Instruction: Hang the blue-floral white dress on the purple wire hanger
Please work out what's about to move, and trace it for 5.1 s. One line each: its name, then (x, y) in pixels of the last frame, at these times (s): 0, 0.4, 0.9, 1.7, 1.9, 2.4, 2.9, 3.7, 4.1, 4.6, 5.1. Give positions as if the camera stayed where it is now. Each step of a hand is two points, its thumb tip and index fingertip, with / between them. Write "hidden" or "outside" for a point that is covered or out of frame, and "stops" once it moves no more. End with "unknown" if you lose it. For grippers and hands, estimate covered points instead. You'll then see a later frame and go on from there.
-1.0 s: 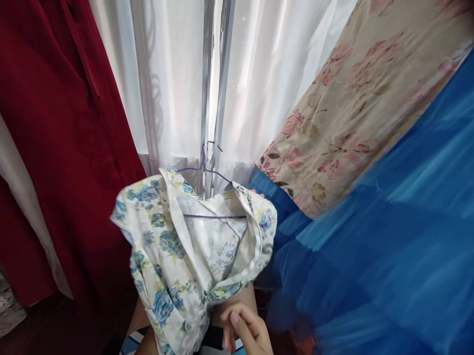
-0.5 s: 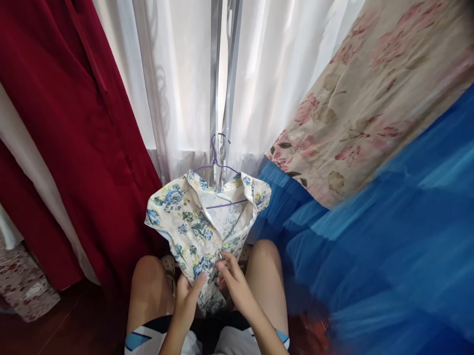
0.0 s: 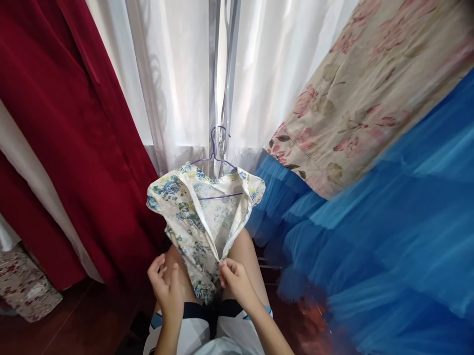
blue-floral white dress: (201, 227) (208, 224) (211, 222) (215, 214) (215, 214) (225, 242) (226, 284) (224, 224) (216, 209) (214, 217) (212, 224)
purple wire hanger: (214, 177) (214, 177) (214, 177) (214, 177) (214, 177) (214, 177) (214, 177) (214, 177) (214, 177) (213, 171) (211, 163)
left hand: (182, 262)/(172, 253) (215, 268)/(217, 272) (220, 276)/(222, 281) (193, 164)/(196, 166) (142, 176)/(146, 178) (212, 216)/(214, 218) (229, 263)/(231, 255) (190, 235)/(194, 239) (158, 176)/(161, 178) unknown
right hand: (219, 258)/(223, 275) (213, 255)/(217, 269) (221, 168)/(217, 178) (219, 196)/(221, 204) (224, 218)/(227, 228) (231, 276)/(233, 278) (232, 269)/(228, 264) (239, 176)/(233, 169) (243, 172)/(238, 168) unknown

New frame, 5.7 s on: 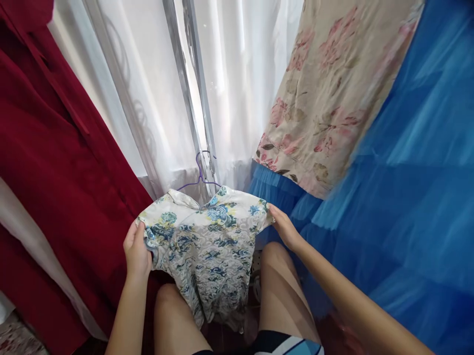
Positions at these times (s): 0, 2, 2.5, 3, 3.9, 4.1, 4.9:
blue-floral white dress: (209, 247) (189, 326) (218, 248) (215, 249) (209, 249) (212, 242) (221, 236)
purple wire hanger: (201, 188) (214, 269) (241, 196) (215, 201) stops
right hand: (268, 208)/(257, 208) (254, 277)/(255, 230) (277, 226)/(277, 206) (268, 213)/(263, 186) (230, 284)/(233, 293) (234, 290)/(243, 304) (223, 194)/(224, 203)

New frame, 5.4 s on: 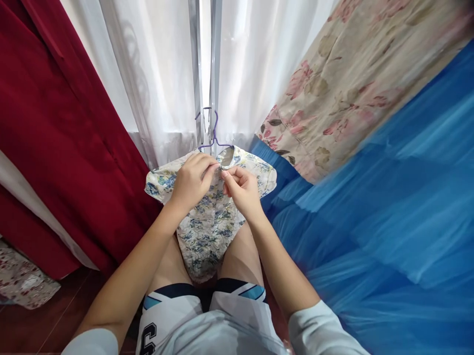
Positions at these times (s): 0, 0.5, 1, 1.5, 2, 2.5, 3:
blue-floral white dress: (210, 209) (212, 193) (235, 209) (229, 241) (225, 241) (207, 222) (210, 213)
left hand: (217, 164)/(220, 166) (145, 149)/(147, 150) (202, 200)/(205, 202) (230, 215)/(234, 218) (207, 248)/(204, 248) (173, 217)/(166, 225) (162, 185)/(160, 186)
right hand: (222, 172)/(224, 181) (220, 200)/(224, 207) (263, 213)/(262, 220) (236, 212)/(208, 221) (252, 238)/(241, 225) (244, 182)/(235, 174) (245, 184)/(249, 187)

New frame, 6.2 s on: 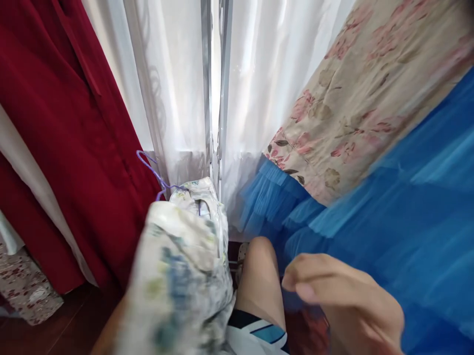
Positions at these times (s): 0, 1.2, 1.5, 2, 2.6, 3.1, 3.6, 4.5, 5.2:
blue-floral white dress: hidden hidden (196, 228) (207, 224) (203, 223) (207, 226) (205, 214) (227, 289) (216, 231)
right hand: outside/(312, 302) (224, 262)/(222, 259) (207, 250)/(210, 259) (206, 264)/(209, 279) (216, 178)/(213, 187) (214, 190)/(215, 199) (213, 216)/(218, 225) (230, 257)/(227, 260) (227, 179)/(229, 183)

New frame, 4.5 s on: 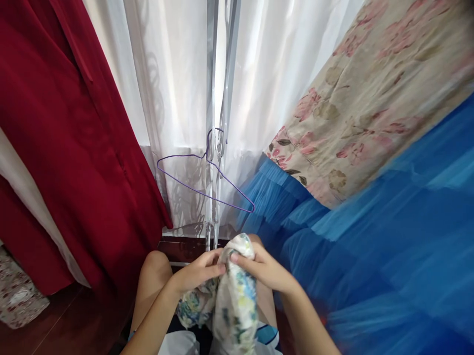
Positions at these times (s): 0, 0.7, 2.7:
blue-floral white dress: (228, 294) (216, 232) (213, 230)
left hand: (226, 266)/(233, 258) (186, 230)/(188, 225) (158, 209)/(172, 203)
right hand: (232, 259)/(229, 262) (230, 176)/(231, 180) (282, 207)/(265, 197)

